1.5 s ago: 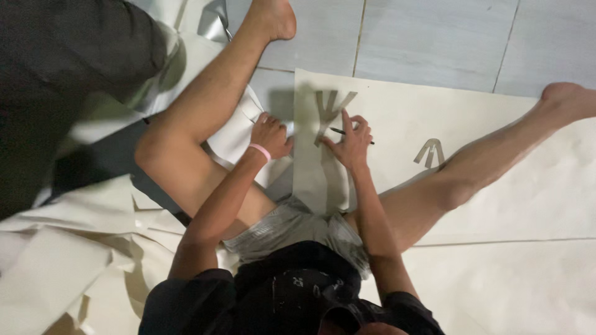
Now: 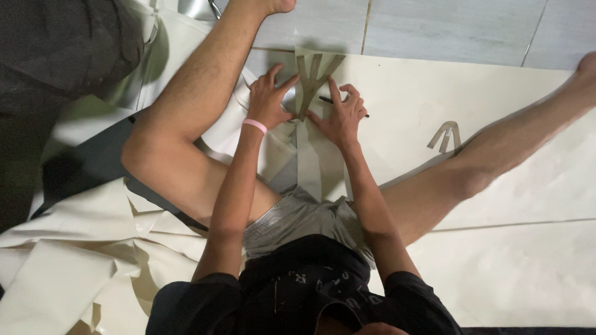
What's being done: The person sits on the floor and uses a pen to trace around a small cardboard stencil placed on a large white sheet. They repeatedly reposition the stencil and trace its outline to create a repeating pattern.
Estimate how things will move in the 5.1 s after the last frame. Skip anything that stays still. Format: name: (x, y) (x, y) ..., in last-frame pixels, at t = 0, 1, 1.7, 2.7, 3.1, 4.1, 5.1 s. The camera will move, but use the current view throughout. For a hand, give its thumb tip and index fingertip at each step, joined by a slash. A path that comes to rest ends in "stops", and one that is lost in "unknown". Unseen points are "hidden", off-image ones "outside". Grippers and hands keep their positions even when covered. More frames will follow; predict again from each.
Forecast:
black pen: (344, 106) (342, 107) (340, 105) (339, 107) (343, 103) (403, 64) (306, 106)
folded white sheet scraps: (233, 121) (235, 120) (245, 117) (247, 124) stops
left hand: (292, 117)/(298, 77) (278, 153)/(276, 136) (278, 123)/(282, 113) (293, 113)/(300, 78) (308, 96)/(302, 78) (306, 94)/(310, 81) (311, 107)/(321, 91)
right hand: (307, 117)/(330, 79) (306, 118)/(322, 82) (304, 116)/(320, 83) (303, 117)/(319, 82) (345, 106)/(344, 100) (399, 93)/(401, 76) (312, 115)/(302, 112)

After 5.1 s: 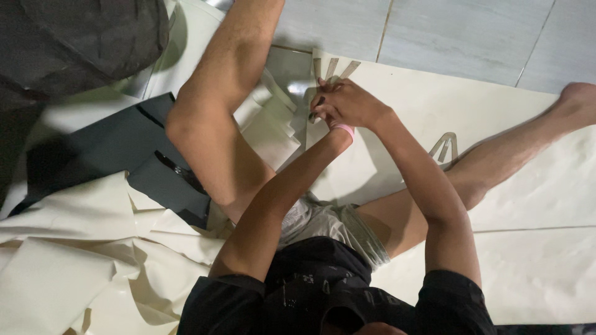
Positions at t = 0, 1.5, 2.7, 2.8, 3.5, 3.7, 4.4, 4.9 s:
black pen: (319, 104) (352, 57) (369, 63) (369, 64) (334, 107) (371, 87) (317, 133) (329, 135)
left hand: (319, 106)/(330, 91) (318, 109)/(331, 75) (309, 121)/(334, 85) (309, 121)/(331, 85) stops
right hand: (325, 114)/(315, 110) (348, 59)/(347, 56) (366, 64)/(365, 61) (366, 65)/(365, 63) (336, 113)/(335, 106) (375, 94)/(371, 84) (323, 134)/(318, 129) (327, 143)/(327, 134)

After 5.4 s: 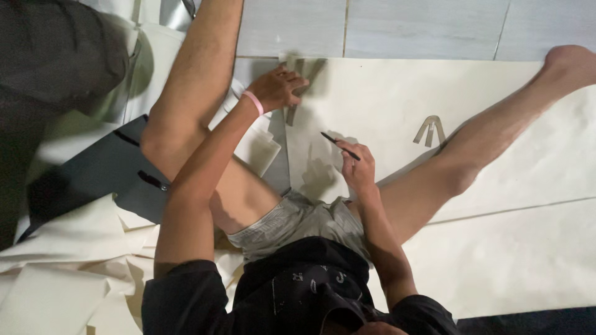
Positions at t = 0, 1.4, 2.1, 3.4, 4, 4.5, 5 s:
three-pronged cardboard stencil with stem: (300, 89) (283, 82) (322, 91) (319, 89) (323, 93) (324, 90) (326, 88)
black pen: (341, 146) (376, 140) (354, 122) (352, 119) (309, 112) (325, 96) (348, 52)
left hand: (286, 100)/(288, 104) (301, 82)/(299, 75) (298, 114)/(315, 90) (291, 113)/(311, 88) (314, 117)/(330, 98) (310, 119)/(332, 98) (332, 103)/(332, 99)
right hand: (344, 149)/(341, 144) (375, 136)/(368, 136) (326, 121)/(331, 106) (325, 117)/(329, 104) (314, 120)/(315, 123) (320, 102)/(320, 102) (346, 52)/(348, 50)

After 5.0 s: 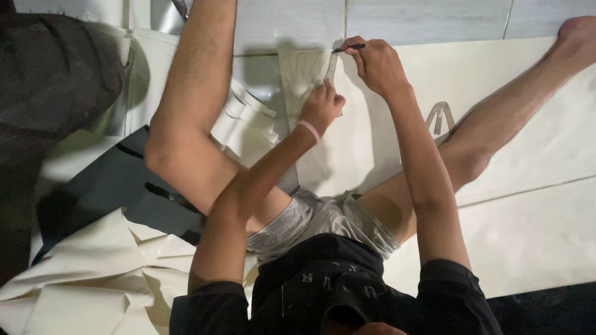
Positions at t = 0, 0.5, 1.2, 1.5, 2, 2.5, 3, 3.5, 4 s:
three-pronged cardboard stencil with stem: (329, 85) (328, 85) (330, 86) (330, 86) (329, 84) (329, 84) (327, 82) (323, 81) (293, 90)
black pen: (349, 47) (351, 87) (320, 130) (335, 104) (336, 124) (344, 120) (349, 110) (351, 113) (375, 124)
left hand: (335, 100)/(335, 96) (320, 99)/(328, 102) (312, 93)/(327, 81) (317, 90)/(328, 77) (315, 96)/(323, 101) (312, 96)/(321, 101) (312, 93)/(327, 95) (312, 97)/(325, 95) (289, 97)/(297, 72)
right hand: (347, 48)/(348, 45) (349, 93)/(343, 82) (321, 137)/(318, 127) (334, 109)/(331, 104) (334, 131)/(333, 121) (342, 126)/(339, 119) (347, 111)/(344, 104) (353, 116)/(350, 112) (380, 125)/(372, 119)

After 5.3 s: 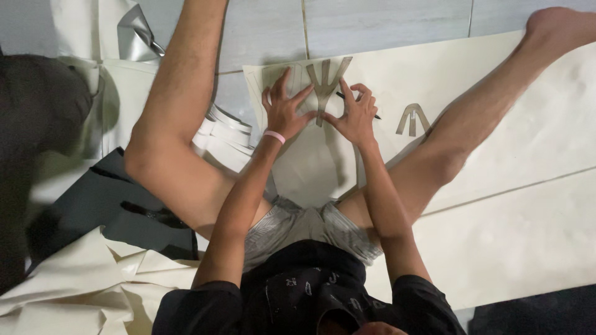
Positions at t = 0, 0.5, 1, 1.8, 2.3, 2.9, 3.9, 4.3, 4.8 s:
black pen: (358, 105) (359, 105) (358, 105) (341, 100) (330, 97) (326, 62) (339, 61) (346, 66) (360, 55)
left hand: (318, 117)/(313, 87) (317, 117)/(312, 86) (319, 118)/(312, 85) (333, 116)/(330, 100) (342, 116)/(337, 104) (334, 103)/(332, 96) (320, 110)/(327, 80) (321, 116)/(326, 82) (319, 120)/(324, 84)
right hand: (323, 118)/(342, 80) (322, 118)/(342, 80) (322, 117)/(341, 79) (336, 94)/(332, 89) (327, 108)/(324, 108) (325, 63)/(324, 63) (336, 61)/(337, 61) (343, 69)/(341, 66) (355, 54)/(362, 60)

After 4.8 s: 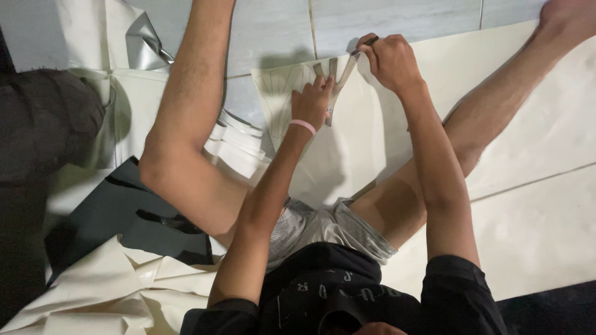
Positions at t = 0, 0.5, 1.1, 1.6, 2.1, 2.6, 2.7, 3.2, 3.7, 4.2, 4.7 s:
three-pronged cardboard stencil with stem: (332, 90) (331, 91) (333, 87) (322, 82) (322, 86) (340, 140) (340, 140) (340, 140) (340, 140) (320, 94) (321, 94)
black pen: (366, 45) (377, 49) (344, 134) (375, 143) (467, 283) hidden hidden hidden (386, 123) (354, 115) (355, 114)
left hand: (327, 114)/(330, 76) (329, 116)/(331, 76) (332, 113)/(335, 75) (317, 108)/(332, 104) (346, 111)/(338, 108) (347, 191)/(344, 175) (345, 194)/(341, 178) (335, 160)/(325, 155) (302, 120)/(306, 97) (296, 121)/(312, 94) (297, 122)/(313, 92)
right hand: (361, 44)/(368, 50) (375, 47)/(376, 48) (342, 138)/(341, 131) (377, 148)/(372, 140) (475, 273)/(473, 274) (449, 272)/(455, 272) (446, 270)/(453, 269) (420, 253)/(430, 250) (354, 132)/(360, 113) (328, 120)/(329, 103) (329, 119)/(330, 102)

